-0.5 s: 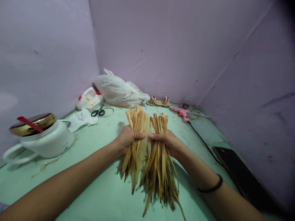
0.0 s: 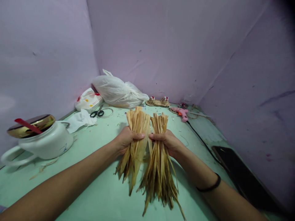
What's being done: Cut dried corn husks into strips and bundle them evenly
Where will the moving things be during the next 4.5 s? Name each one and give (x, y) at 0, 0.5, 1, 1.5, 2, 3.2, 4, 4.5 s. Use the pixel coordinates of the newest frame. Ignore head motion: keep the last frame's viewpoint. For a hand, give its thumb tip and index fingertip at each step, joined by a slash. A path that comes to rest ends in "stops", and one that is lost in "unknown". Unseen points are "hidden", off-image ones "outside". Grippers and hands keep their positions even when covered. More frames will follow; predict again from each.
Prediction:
bundle of dried corn husk strips: (135, 146) (135, 146) (135, 147) (135, 144) (133, 143) (137, 147) (133, 143) (131, 139)
bundle of thin corn husk strips: (159, 157) (159, 157) (160, 155) (158, 153) (178, 142) (158, 160) (159, 157) (186, 141)
left hand: (148, 137)/(148, 129) (148, 137)/(148, 128) (148, 137)/(149, 128) (150, 138)/(152, 127) (144, 134)/(143, 128) (150, 140)/(149, 132) (148, 139)/(148, 130) (142, 131)/(141, 128)
right hand: (149, 136)/(150, 133) (150, 137)/(149, 131) (151, 135)/(153, 135) (150, 137)/(147, 132) (174, 121)/(173, 117) (148, 141)/(149, 135) (153, 136)/(154, 132) (180, 123)/(178, 116)

